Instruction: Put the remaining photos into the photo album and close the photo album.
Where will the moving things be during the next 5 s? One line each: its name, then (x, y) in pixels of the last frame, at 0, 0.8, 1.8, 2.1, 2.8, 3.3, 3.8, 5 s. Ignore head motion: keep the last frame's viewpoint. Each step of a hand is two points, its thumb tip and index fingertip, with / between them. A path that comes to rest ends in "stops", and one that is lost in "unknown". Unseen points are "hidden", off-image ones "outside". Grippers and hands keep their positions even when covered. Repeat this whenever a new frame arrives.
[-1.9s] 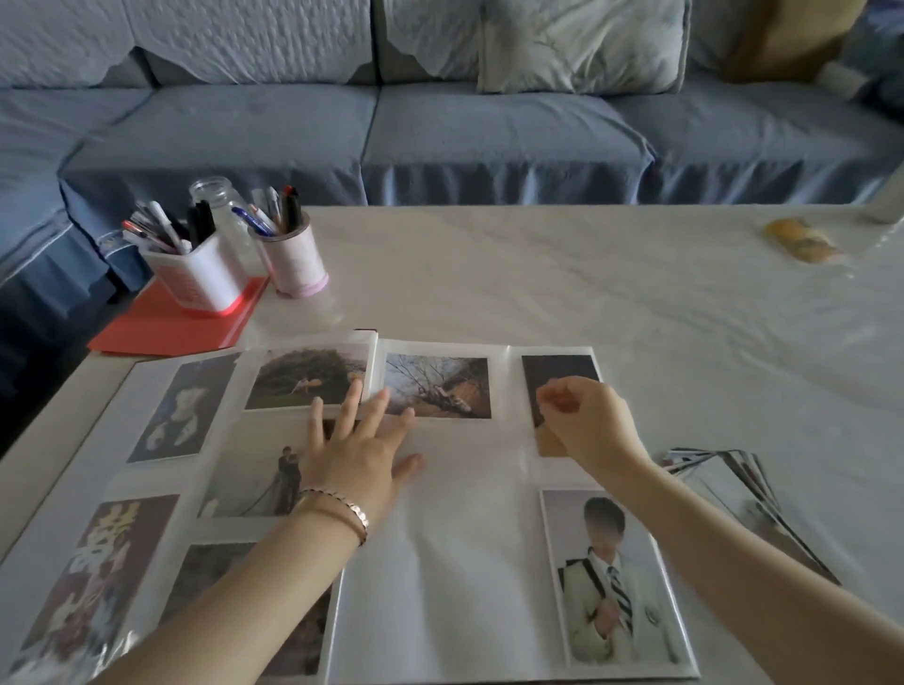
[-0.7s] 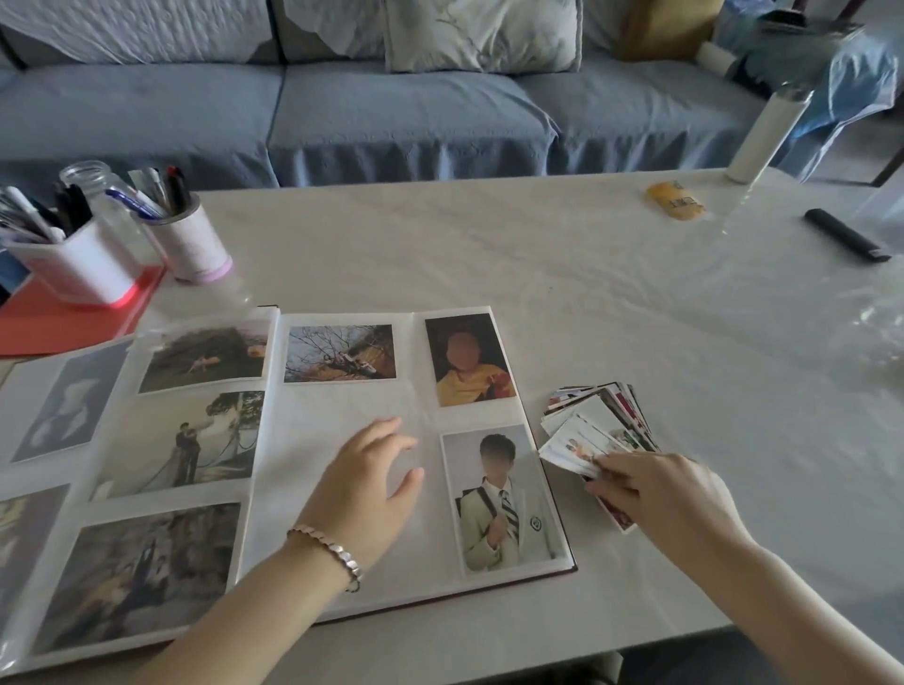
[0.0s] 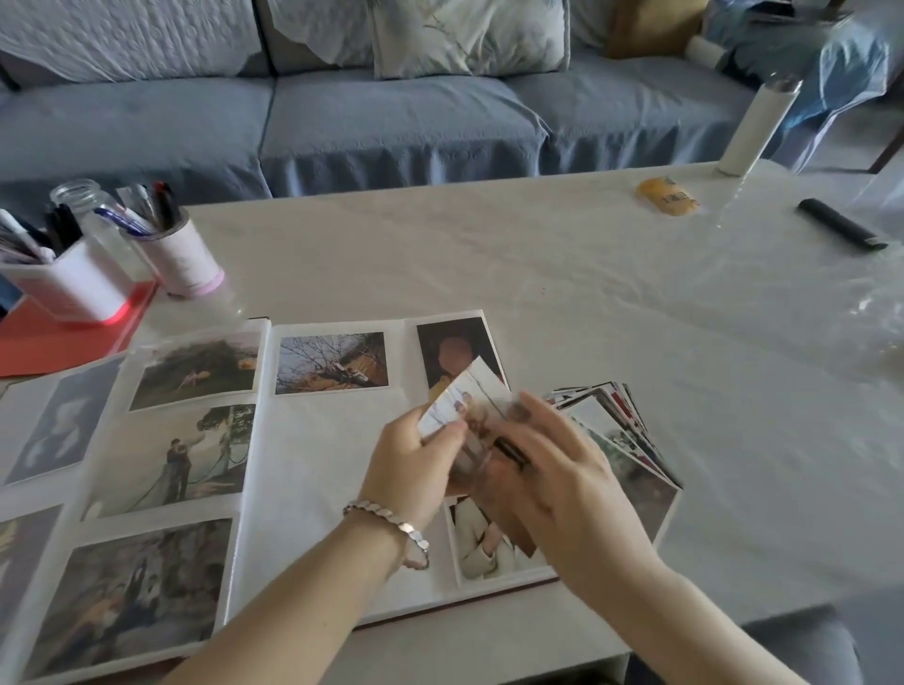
photo of adult holding a child: (492, 449) (604, 462) (506, 465) (451, 430) (366, 367) (411, 386) (367, 379) (419, 358)
left hand: (463, 415)/(477, 420) (557, 467)/(479, 397) (324, 461)/(298, 405) (380, 417)/(352, 384) (340, 358)/(341, 377) (388, 367)/(376, 390) (340, 361)/(337, 388) (381, 348)/(380, 368)
right hand: (490, 453)/(484, 417) (623, 447)/(610, 443) (531, 440)/(507, 430) (470, 412)/(455, 401) (424, 380)/(466, 327) (450, 371)/(448, 343) (431, 396)/(429, 376) (437, 399)/(443, 366)

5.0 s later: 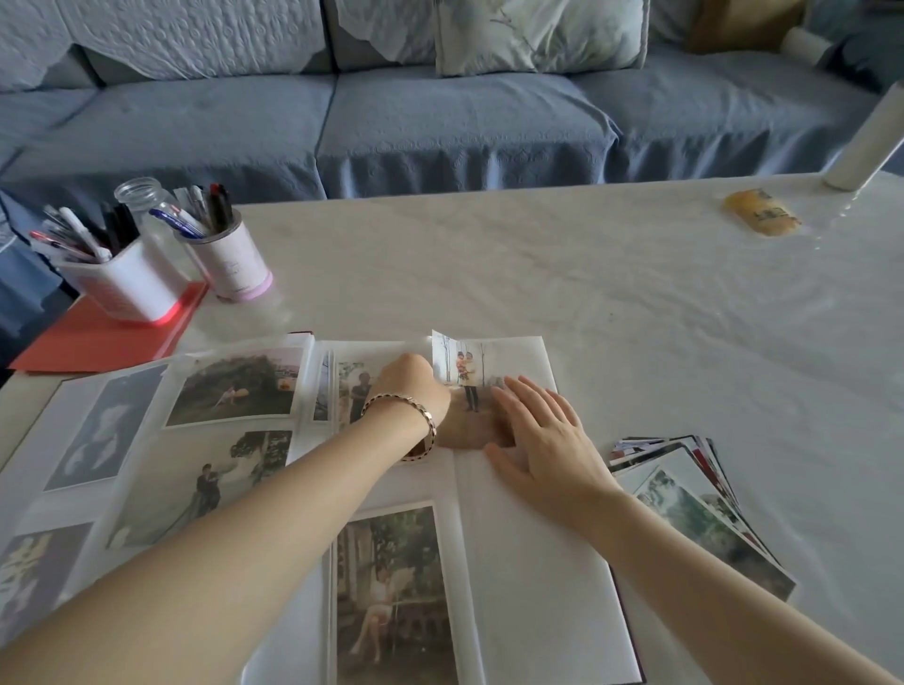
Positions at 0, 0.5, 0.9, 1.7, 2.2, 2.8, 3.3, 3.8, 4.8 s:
photo of adult holding a child: (470, 394) (506, 399) (508, 402) (511, 401) stops
photo of child among green trees: (709, 534) (709, 534) (709, 534) (709, 534) (709, 534) (683, 524) (514, 512) (395, 467) (412, 559)
left hand: (429, 376)/(427, 401) (457, 403)/(465, 389) (476, 398)/(456, 362) (478, 392)/(460, 358) (472, 424)/(489, 383) (489, 477)/(510, 451) (527, 525)/(541, 540) (356, 453)/(348, 499) (384, 509)/(366, 537)
right hand: (488, 441)/(495, 400) (506, 415)/(534, 365) (513, 413)/(537, 374) (539, 413)/(544, 372) (531, 415)/(534, 369) (663, 556)/(676, 580) (514, 548)/(494, 528) (437, 662)/(425, 619) (506, 576)/(549, 485)

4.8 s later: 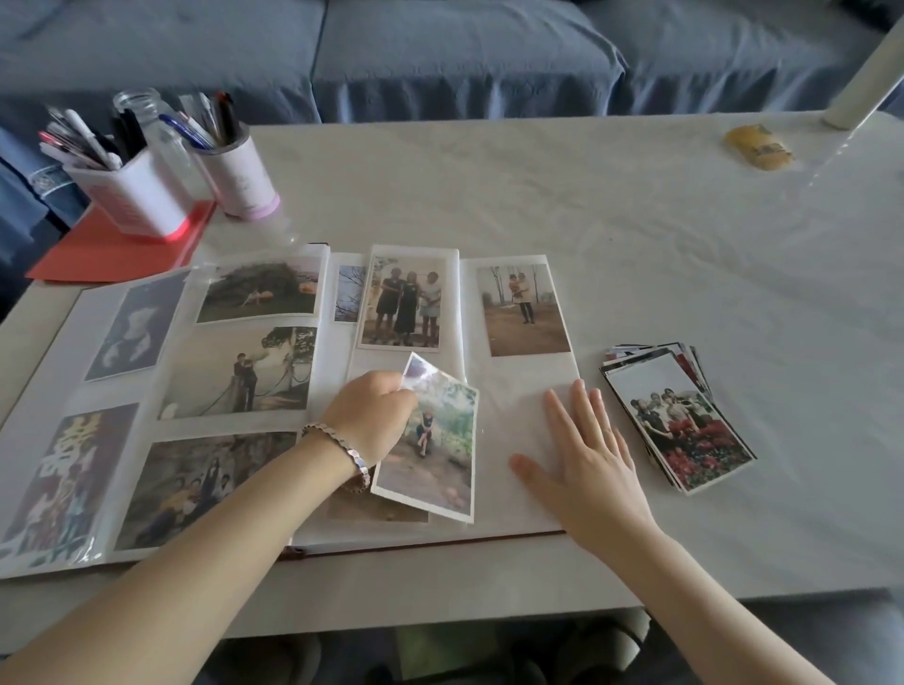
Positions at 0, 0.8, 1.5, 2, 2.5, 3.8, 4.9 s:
photo of child among green trees: (428, 439) (493, 445) (529, 444) (527, 447) (534, 448) (544, 446) (550, 450)
left hand: (405, 392)/(393, 408) (457, 403)/(454, 410) (497, 415)/(493, 433) (489, 398)/(486, 392) (506, 418)/(503, 403) (483, 440)/(497, 444) (504, 448)/(495, 420)
right hand: (512, 446)/(551, 376) (538, 445)/(549, 377) (548, 431)/(553, 384) (552, 432)/(552, 388) (549, 434)/(553, 389) (576, 426)/(578, 386) (574, 431)/(578, 388)

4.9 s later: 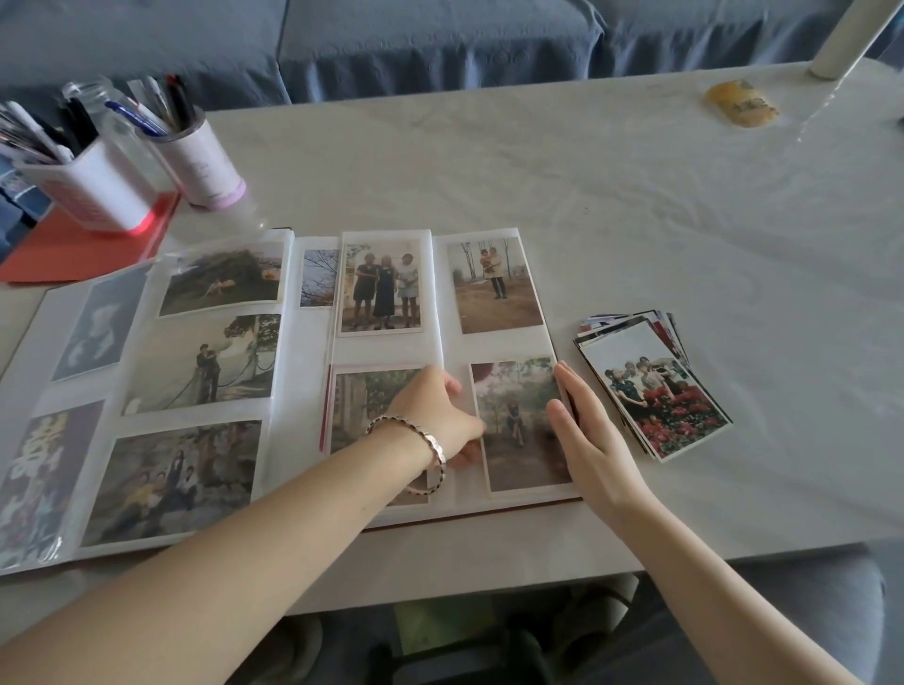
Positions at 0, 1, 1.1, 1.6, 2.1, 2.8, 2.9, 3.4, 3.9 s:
photo of adult holding a child: (494, 282) (450, 242) (441, 245) hidden hidden hidden hidden hidden hidden
photo of child among green trees: (521, 425) (488, 423) hidden hidden hidden hidden hidden hidden hidden
group photo with red flowers: (654, 388) (654, 388) (654, 388) (639, 373) (665, 379) (621, 344) (628, 343) (594, 225) (470, 239)
left hand: (476, 426)/(465, 398) (482, 324)/(474, 351) (460, 340)/(448, 335) (409, 357)/(413, 308) (446, 310)/(405, 276) (430, 303)/(387, 265) (427, 302)/(387, 266) (420, 300)/(396, 278) (401, 287)/(389, 269)
right hand: (546, 405)/(551, 361) (473, 416)/(458, 391) (459, 429)/(429, 413) (599, 396)/(650, 337) (669, 355)/(682, 350) (629, 308)/(628, 318) (640, 303)/(637, 314) (625, 213)/(623, 221) (503, 228)/(508, 229)

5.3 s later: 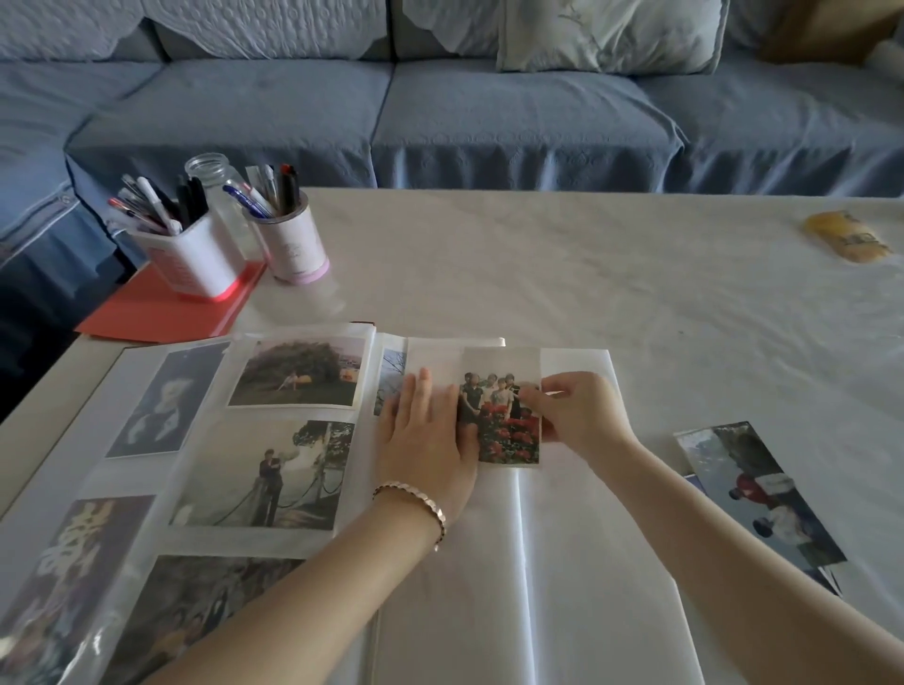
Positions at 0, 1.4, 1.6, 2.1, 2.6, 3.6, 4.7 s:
group photo with red flowers: (500, 407) (470, 403) (470, 404) (471, 404) (470, 406) (468, 405) hidden
photo of two people in red and white: (760, 494) (760, 494) (760, 494) (760, 494) (760, 494) (760, 494) (781, 490)
left hand: (468, 411)/(456, 368) (441, 472)/(423, 404) (440, 472)/(423, 403) (444, 471)/(421, 403) (447, 469)/(421, 402) (445, 471)/(423, 440) (524, 546)/(545, 534)
right hand: (521, 389)/(523, 402) (491, 406)/(506, 410) (494, 407)/(509, 412) (502, 407)/(513, 417) (510, 404)/(516, 418) (510, 482)/(519, 452) (805, 500)/(798, 511)

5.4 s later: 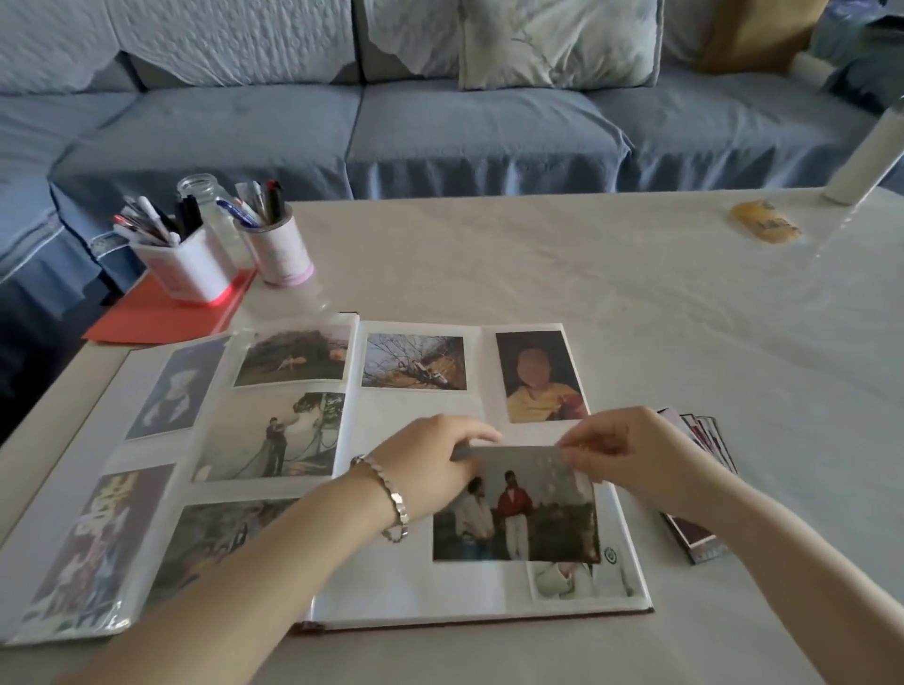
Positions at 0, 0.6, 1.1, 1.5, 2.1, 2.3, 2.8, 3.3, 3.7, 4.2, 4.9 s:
photo of two people in red and white: (516, 504) (561, 421) (562, 420) (536, 445) (538, 443) (518, 443) (456, 441) (423, 442) (418, 442) stops
purple-toned photo of a room: (689, 516) (689, 516) (689, 516) (689, 516) (689, 516) (689, 516) (689, 516) (689, 516) (689, 516) (689, 516) (678, 481)
left hand: (485, 440)/(507, 423) (470, 429)/(439, 379) (463, 433)/(457, 389) (485, 450)/(462, 391) (440, 488)/(398, 412) (428, 485)/(392, 412) (397, 501)/(370, 415) (395, 502)/(368, 409) (394, 502)/(369, 410) (395, 504)/(374, 420) (408, 476)/(393, 427)
right hand: (554, 459)/(548, 457) (613, 403)/(607, 408) (616, 395)/(599, 406) (576, 409)/(574, 417) (565, 403)/(561, 408) (552, 403)/(544, 404) (506, 410)/(500, 408) (487, 445)/(480, 448) (470, 430)/(483, 436) (474, 429)/(479, 435) (691, 574)/(668, 530)

